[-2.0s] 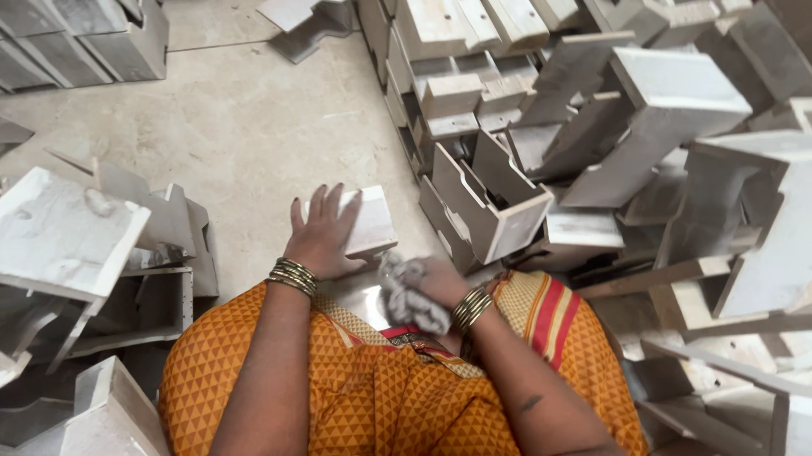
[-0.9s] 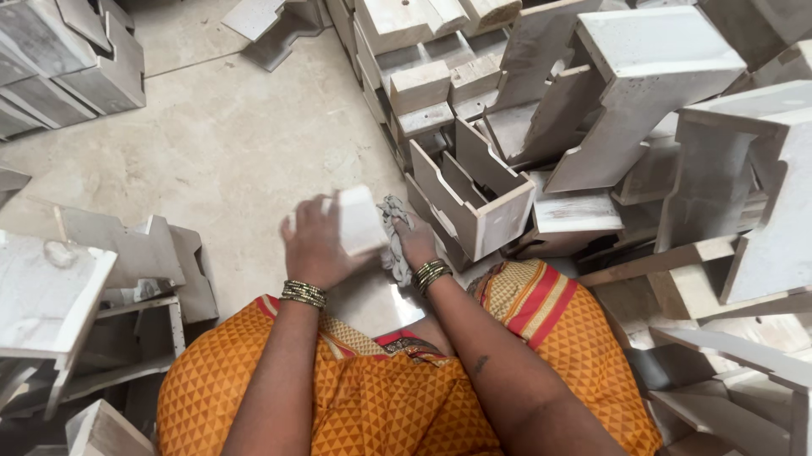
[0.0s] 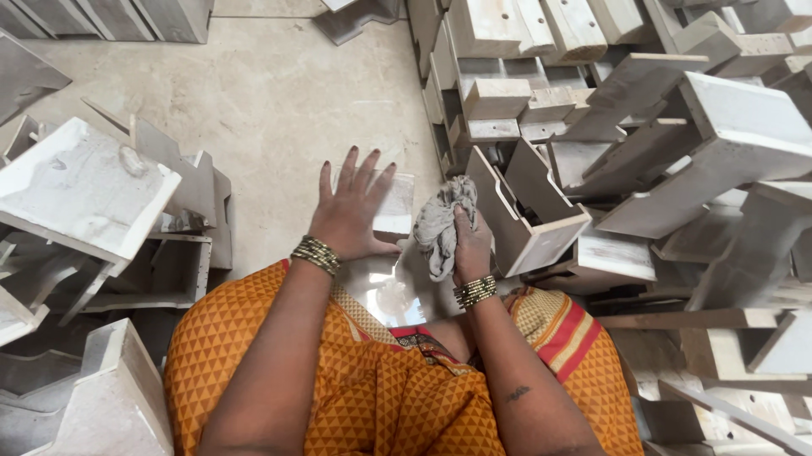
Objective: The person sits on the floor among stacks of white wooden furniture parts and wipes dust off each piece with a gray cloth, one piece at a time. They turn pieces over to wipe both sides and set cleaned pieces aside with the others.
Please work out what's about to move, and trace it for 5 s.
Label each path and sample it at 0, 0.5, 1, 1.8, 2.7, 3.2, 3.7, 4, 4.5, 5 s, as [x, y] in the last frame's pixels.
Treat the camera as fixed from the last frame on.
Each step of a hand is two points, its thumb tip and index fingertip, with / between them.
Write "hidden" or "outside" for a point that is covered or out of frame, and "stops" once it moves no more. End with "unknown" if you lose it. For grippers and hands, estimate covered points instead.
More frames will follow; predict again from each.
small white wooden holder: [384, 213] [390, 224] [377, 224] [369, 238] [398, 206] [413, 211] [402, 212] [403, 207] [403, 219] [399, 194]
gray cloth: [443, 225] [426, 226] [416, 236] [411, 233] [449, 237] [447, 208] [423, 265] [416, 272] [459, 222] [446, 226]
left hand: [396, 252]/[389, 166] [396, 261]/[402, 193] [383, 267]/[372, 183] [360, 275]/[359, 189] [398, 226]/[360, 172] [418, 209]/[410, 175] [396, 211]/[397, 176] [393, 206]/[384, 171] [392, 204]/[377, 176] [408, 207]/[374, 164]
right hand: [457, 209]/[448, 203] [429, 215]/[429, 207] [428, 220]/[435, 213] [428, 239]/[421, 220] [459, 224]/[456, 218] [442, 211]/[437, 202] [413, 226]/[413, 222] [416, 241]/[408, 239] [464, 210]/[460, 202] [460, 215]/[455, 209]

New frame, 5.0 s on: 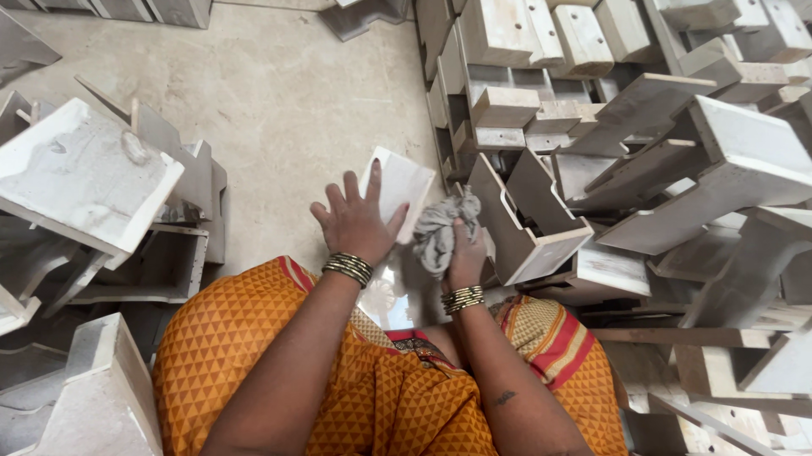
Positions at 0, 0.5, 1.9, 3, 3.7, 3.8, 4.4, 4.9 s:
small white wooden holder: [398, 196] [402, 191] [409, 201] [422, 197] [414, 197] [416, 195] [421, 199] [424, 207]
gray cloth: [443, 231] [419, 245] [413, 187] [424, 195] [410, 205] [413, 205] [433, 176] [411, 218]
left hand: [407, 210]/[375, 164] [409, 216]/[396, 174] [406, 246]/[398, 193] [407, 248]/[394, 199] [390, 233]/[378, 200] [391, 234]/[380, 203] [400, 235]/[389, 201] [393, 236]/[386, 190]
right hand: [457, 221]/[452, 215] [420, 220]/[419, 212] [404, 214]/[413, 183] [420, 226]/[430, 193] [410, 235]/[413, 209] [413, 233]/[412, 210] [431, 195]/[438, 180] [415, 238]/[413, 219]

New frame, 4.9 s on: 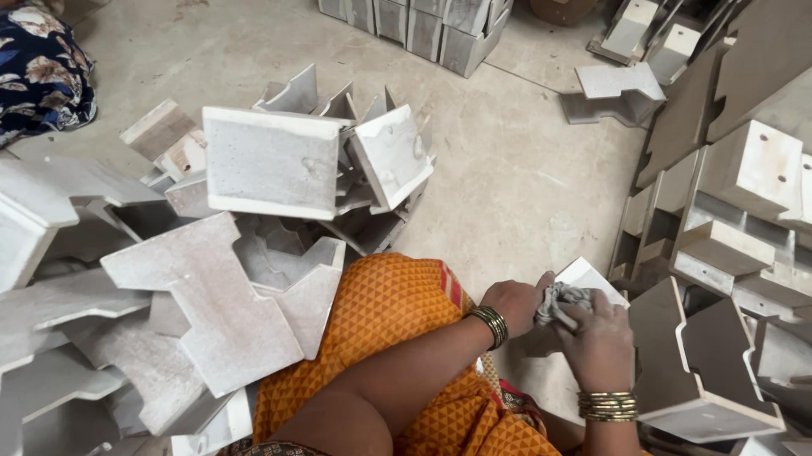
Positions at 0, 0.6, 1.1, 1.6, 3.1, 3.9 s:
small white wooden holder: [577, 301] [557, 303] [557, 295] [554, 305] [517, 267] [521, 235]
gray cloth: [561, 304] [610, 305] [572, 300] [618, 307] [546, 319] [530, 329]
left hand: [532, 310]/[547, 267] [509, 277]/[536, 253] [549, 339]/[552, 264] [526, 345]/[560, 274] [518, 274]/[497, 224] [524, 269]/[504, 205]
right hand: [554, 324]/[562, 306] [594, 317]/[613, 307] [560, 322]/[577, 296] [606, 322]/[626, 307] [543, 336]/[554, 315] [532, 336]/[546, 320]

